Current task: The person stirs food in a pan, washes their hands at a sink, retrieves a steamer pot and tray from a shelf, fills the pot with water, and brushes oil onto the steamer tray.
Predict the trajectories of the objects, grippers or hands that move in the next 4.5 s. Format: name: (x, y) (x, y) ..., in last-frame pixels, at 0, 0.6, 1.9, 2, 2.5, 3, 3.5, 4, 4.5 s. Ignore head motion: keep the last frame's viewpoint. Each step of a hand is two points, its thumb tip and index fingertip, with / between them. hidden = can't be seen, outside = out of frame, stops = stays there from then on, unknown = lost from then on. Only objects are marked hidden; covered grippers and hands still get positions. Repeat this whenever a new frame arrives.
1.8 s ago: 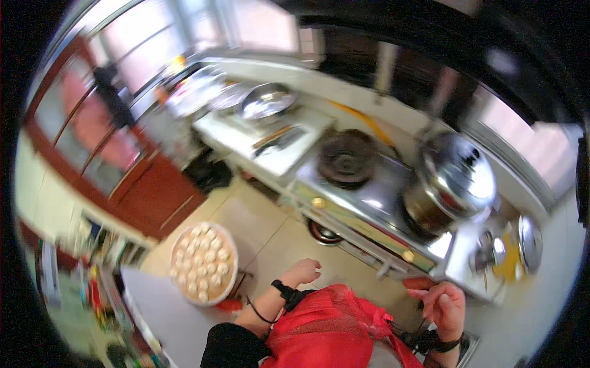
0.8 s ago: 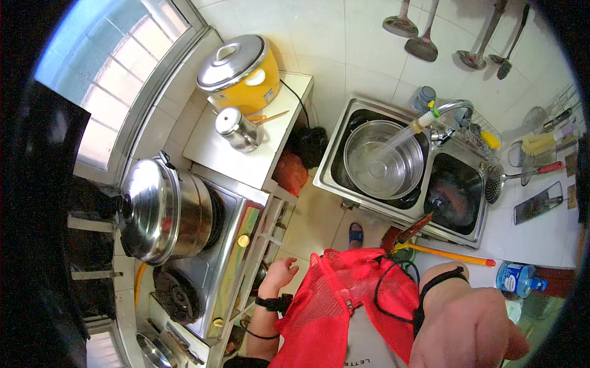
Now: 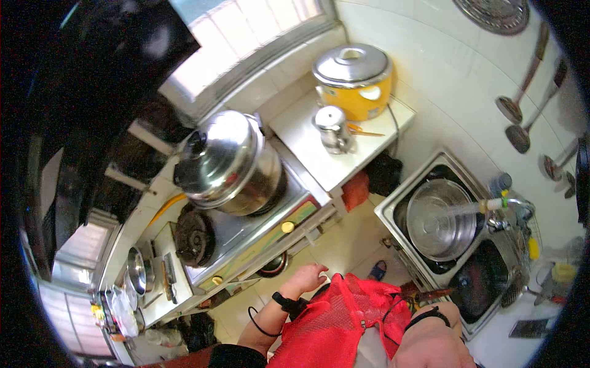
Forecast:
left hand: (323, 277)/(324, 271) (163, 274)/(152, 261) (77, 255)/(65, 242) (157, 244)/(152, 227) (363, 265)/(369, 254) (412, 197)/(417, 188) (427, 178)/(430, 168) (430, 162)/(429, 159) (432, 165)/(428, 166)

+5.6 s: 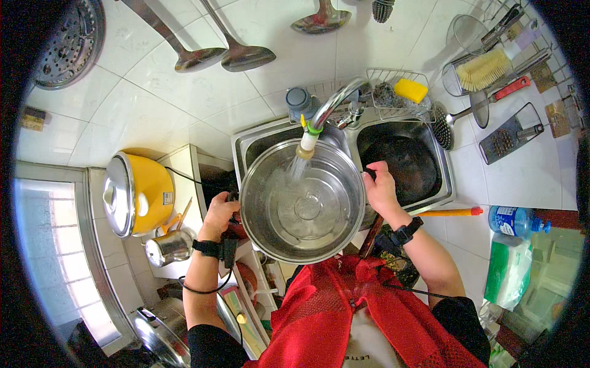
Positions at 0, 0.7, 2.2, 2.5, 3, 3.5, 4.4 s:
open steel pot with black handles: (302, 201) (303, 185) (308, 182) stops
left hand: (240, 203)/(239, 200) (249, 185)/(248, 181) (256, 167)/(255, 168) stops
right hand: (366, 173)/(373, 165) (358, 178)/(367, 173) (360, 190)/(373, 183) (360, 189)/(372, 180) (367, 187)/(375, 188) (360, 188)/(370, 185) (361, 189)/(370, 187)

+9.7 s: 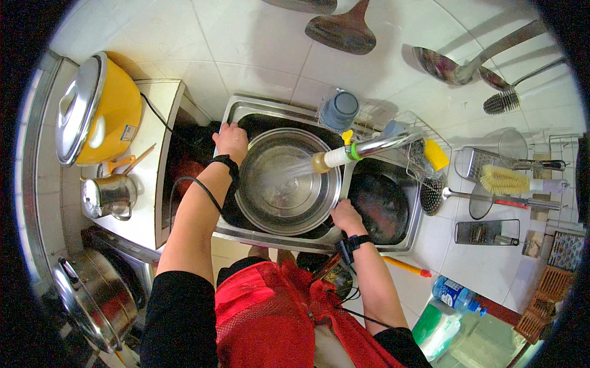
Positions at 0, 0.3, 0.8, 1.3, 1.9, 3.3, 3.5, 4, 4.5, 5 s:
open steel pot with black handles: (288, 181) (287, 182) (284, 181) (278, 181) (279, 180) (283, 179) (285, 173) (274, 176) (278, 177) (282, 177)
left hand: (238, 139)/(239, 138) (237, 139)/(238, 138) (234, 140)/(234, 137) (234, 137)/(231, 127) (235, 126)/(236, 122) (233, 123)/(233, 116) (235, 122)/(235, 113) (235, 128)/(236, 125) (242, 129)/(241, 126) (246, 130)/(245, 124)
right hand: (332, 209)/(344, 206) (332, 209)/(341, 206) (332, 211)/(338, 210) (322, 215)/(326, 214) (322, 219)/(322, 220) (337, 213)/(344, 205) (329, 205)/(337, 202) (323, 209)/(325, 209) (333, 165)/(343, 147) (327, 157)/(339, 144)

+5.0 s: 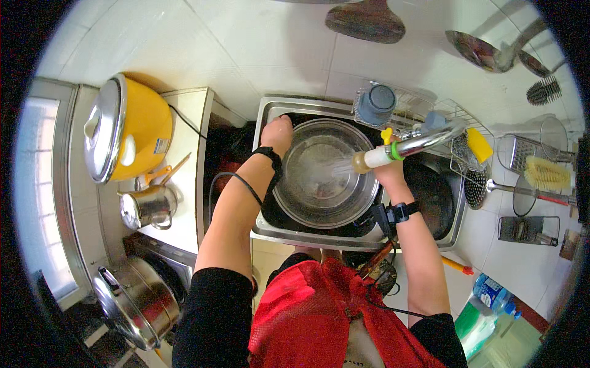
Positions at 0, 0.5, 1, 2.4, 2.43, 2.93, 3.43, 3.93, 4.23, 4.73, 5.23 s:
left hand: (284, 129)/(282, 124) (286, 129)/(285, 123) (285, 128)/(283, 123) (288, 129)/(284, 123) (288, 129)/(284, 123) (286, 128)/(284, 123) (286, 127)/(284, 123) (286, 128)/(284, 123) (287, 128)/(284, 123) (285, 127)/(282, 124) (265, 131)/(264, 125)
right hand: (368, 152)/(380, 137) (384, 146)/(386, 143) (377, 162)/(379, 150) (379, 167)/(387, 138) (379, 167)/(386, 138) (380, 164)/(385, 137) (378, 163)/(378, 139) (374, 167)/(376, 141) (372, 165)/(371, 142) (367, 217)/(373, 216) (384, 224)/(384, 228)

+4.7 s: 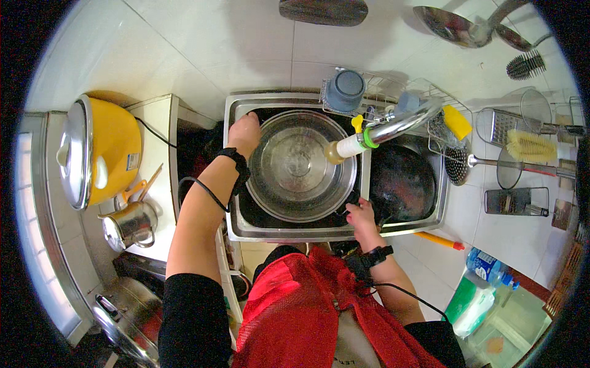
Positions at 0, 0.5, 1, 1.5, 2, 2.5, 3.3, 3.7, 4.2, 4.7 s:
open steel pot with black handles: (301, 167) (298, 174) (284, 209) (267, 293) (220, 356) (189, 360) (179, 354) (179, 357) (176, 349) (172, 349)
left hand: (253, 124)/(250, 122) (231, 132)/(230, 126) (196, 214)/(194, 210) (207, 357)/(205, 355) outside outside outside outside outside outside
right hand: (348, 204)/(355, 203) (365, 210)/(367, 214) (366, 227)/(368, 232) (326, 316)/(327, 314) outside (183, 367)/(187, 363) (175, 364)/(178, 359) (170, 366)/(172, 360) (189, 365)/(193, 358) (231, 350)/(233, 355)

